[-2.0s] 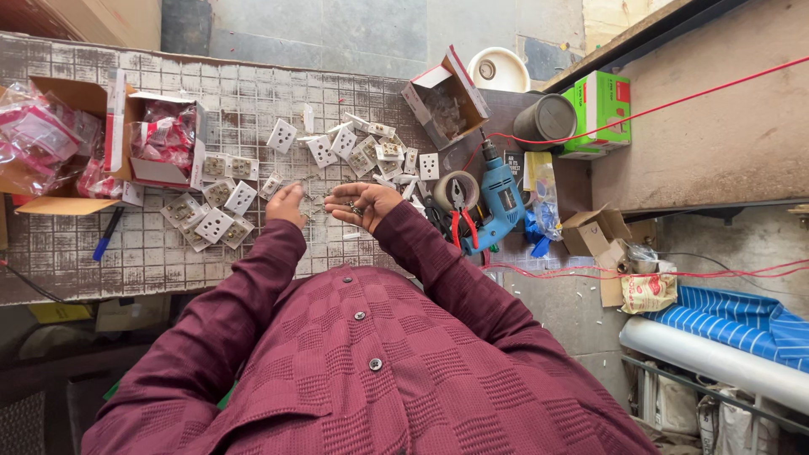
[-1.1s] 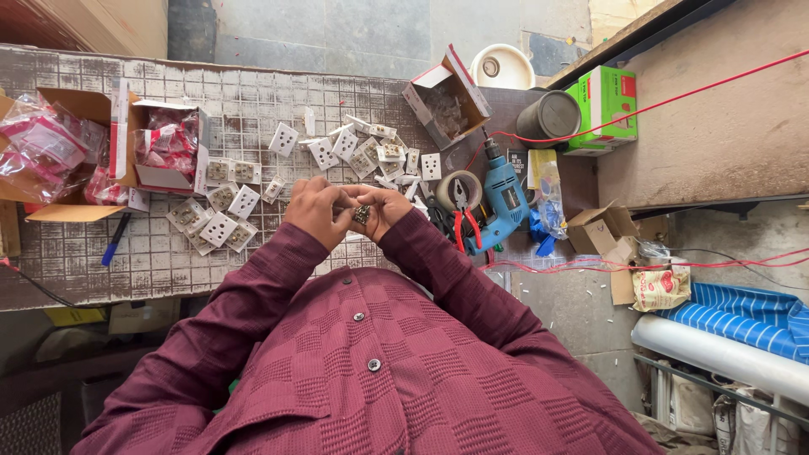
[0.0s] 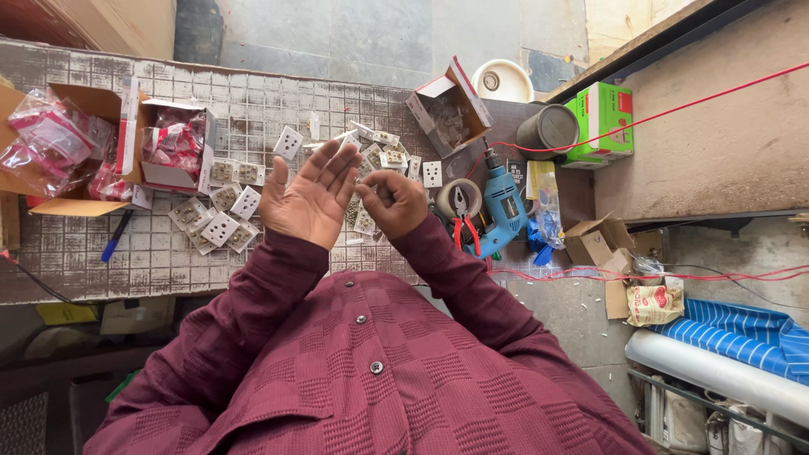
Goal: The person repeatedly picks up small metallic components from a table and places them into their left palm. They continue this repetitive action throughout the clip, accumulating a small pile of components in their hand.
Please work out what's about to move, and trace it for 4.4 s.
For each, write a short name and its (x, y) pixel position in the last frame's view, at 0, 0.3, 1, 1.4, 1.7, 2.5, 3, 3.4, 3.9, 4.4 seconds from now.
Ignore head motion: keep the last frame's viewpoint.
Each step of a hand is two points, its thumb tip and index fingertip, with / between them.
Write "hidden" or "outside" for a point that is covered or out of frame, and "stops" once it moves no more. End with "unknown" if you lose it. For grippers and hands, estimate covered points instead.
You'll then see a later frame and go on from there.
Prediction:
left hand: (273, 155)/(335, 143) (276, 157)/(336, 152) (287, 176)/(319, 176) (298, 177)/(307, 180) (342, 203)/(348, 192) (339, 203)/(339, 201) (299, 172)/(315, 177) (295, 164)/(310, 172) (293, 168)/(311, 178) (323, 179)/(337, 183)
right hand: (359, 190)/(362, 188) (356, 199)/(355, 194) (340, 187)/(336, 194) (365, 210)/(342, 199) (365, 216)/(342, 191) (354, 202)/(349, 206) (333, 237)/(336, 230) (349, 192)/(354, 191) (338, 212)/(341, 208) (341, 189)/(334, 175)

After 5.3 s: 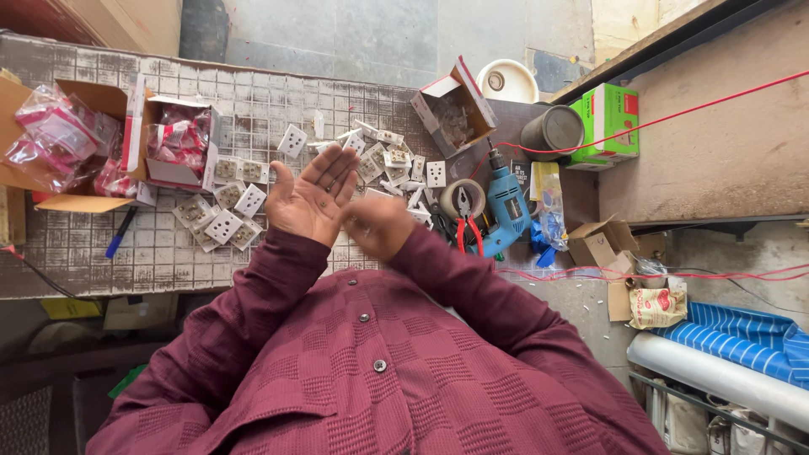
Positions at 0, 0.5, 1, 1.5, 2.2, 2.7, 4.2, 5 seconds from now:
left hand: (267, 158)/(335, 149) (285, 161)/(338, 154) (293, 167)/(330, 176) (314, 179)/(317, 176) (350, 199)/(351, 192) (337, 206)/(335, 214) (311, 186)/(320, 182) (346, 214)/(346, 207)
right hand: (347, 222)/(343, 220) (341, 216)/(346, 213) (323, 220)/(332, 213) (362, 214)/(350, 203) (372, 192)/(357, 194) (351, 220)/(353, 215) (325, 205)/(330, 202) (351, 211)/(343, 207)

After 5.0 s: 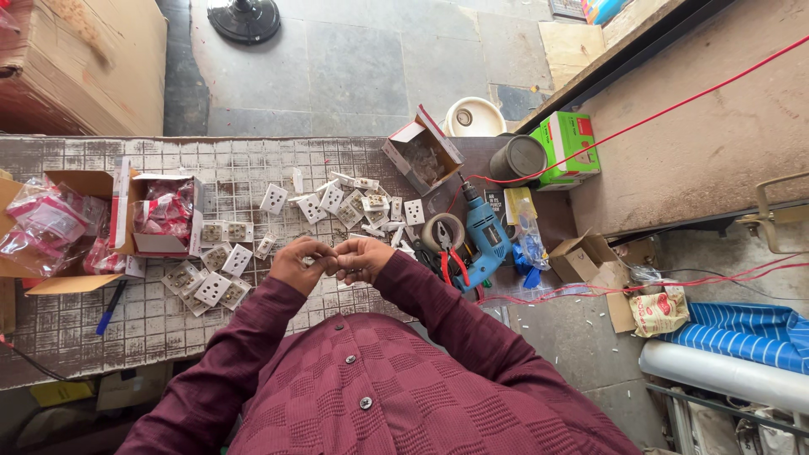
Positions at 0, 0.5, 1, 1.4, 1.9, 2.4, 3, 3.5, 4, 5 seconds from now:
bunch of small metal screws: (350, 270) hidden hidden hidden hidden (346, 251) hidden hidden hidden (342, 251)
left hand: (334, 261)/(332, 254) (326, 252)/(328, 256) (256, 225)/(312, 213) (256, 223)/(315, 210) (269, 224)/(315, 218) (286, 236)/(300, 232) (334, 253)/(336, 241) (323, 247)/(324, 244) (252, 226)/(308, 215) (283, 235)/(298, 231)
right hand: (338, 257)/(330, 254) (337, 262)/(340, 261) (330, 251)/(333, 251) (320, 270)/(323, 261) (324, 264)/(328, 258) (342, 247)/(324, 237) (345, 248)/(335, 233) (336, 247)/(335, 250) (325, 267)/(324, 258) (341, 245)/(323, 235)

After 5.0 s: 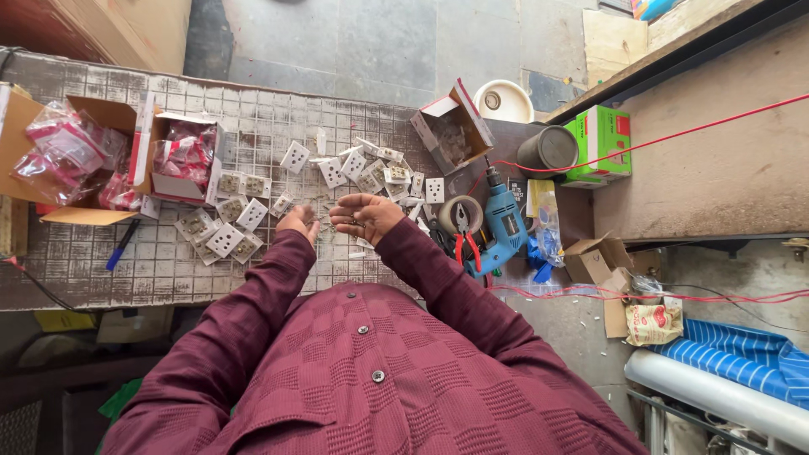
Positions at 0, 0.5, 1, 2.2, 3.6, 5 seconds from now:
left hand: (297, 196)/(312, 194) (350, 219)/(356, 209) (345, 218)/(342, 217) (291, 188)/(328, 184) (345, 219)/(347, 210) (287, 187)/(326, 181)
right hand: (355, 214)/(338, 201) (357, 219)/(349, 202) (354, 217)/(352, 222) (335, 225)/(343, 221) (356, 215)/(354, 222) (336, 219)/(340, 219)

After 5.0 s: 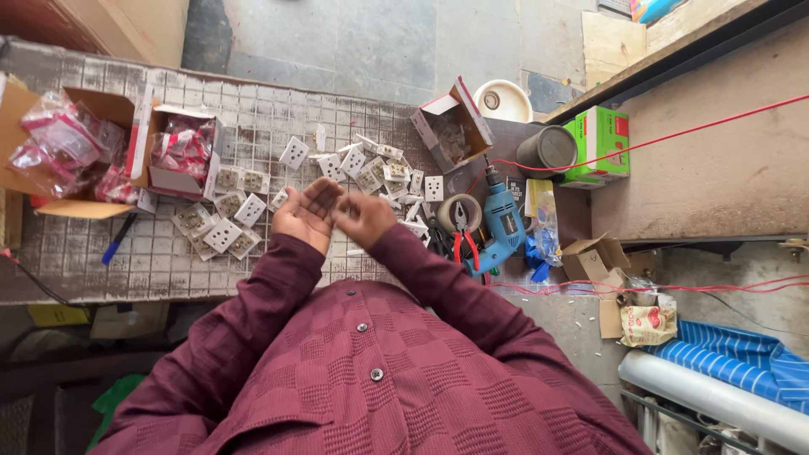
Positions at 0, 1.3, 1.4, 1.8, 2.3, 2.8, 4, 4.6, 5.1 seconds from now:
left hand: (285, 183)/(324, 178) (342, 216)/(337, 212) (341, 215)/(335, 213) (283, 179)/(327, 194) (285, 182)/(329, 179) (285, 193)/(305, 192) (342, 219)/(346, 213) (340, 223)/(342, 236) (343, 223)/(343, 238)
right hand: (334, 216)/(338, 216) (352, 214)/(350, 221) (352, 215)/(351, 221) (336, 240)/(342, 236) (330, 235)/(340, 231) (355, 221)/(332, 196) (355, 214)/(354, 225) (350, 240)/(349, 233) (357, 235)/(354, 229)

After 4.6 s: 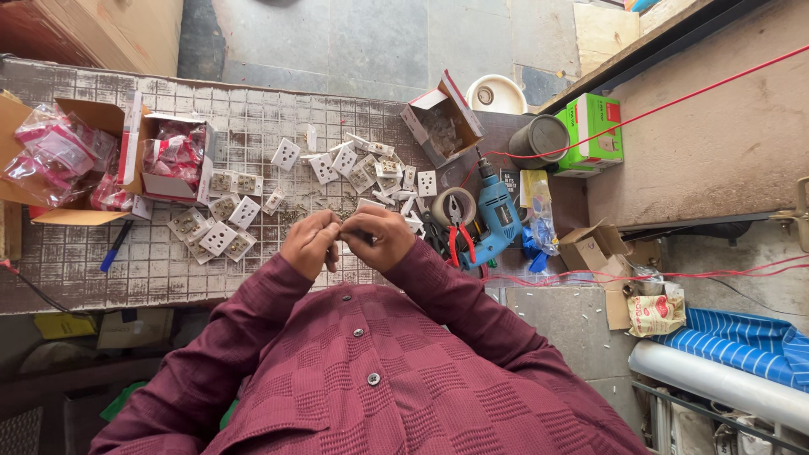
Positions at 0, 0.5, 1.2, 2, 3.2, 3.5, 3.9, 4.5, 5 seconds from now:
left hand: (335, 222)/(338, 235) (337, 221)/(338, 237) (272, 184)/(328, 174) (291, 189)/(322, 189) (328, 225)/(330, 221) (330, 216)/(329, 213) (338, 209)/(342, 203) (341, 204)/(345, 201) (335, 204)/(339, 198)
right hand: (345, 237)/(344, 230) (352, 232)/(348, 227) (348, 212)/(350, 210) (325, 221)/(329, 215) (339, 220)/(333, 210) (340, 213)/(336, 211) (340, 189)/(339, 185) (375, 193)/(370, 193) (359, 200)/(351, 203)

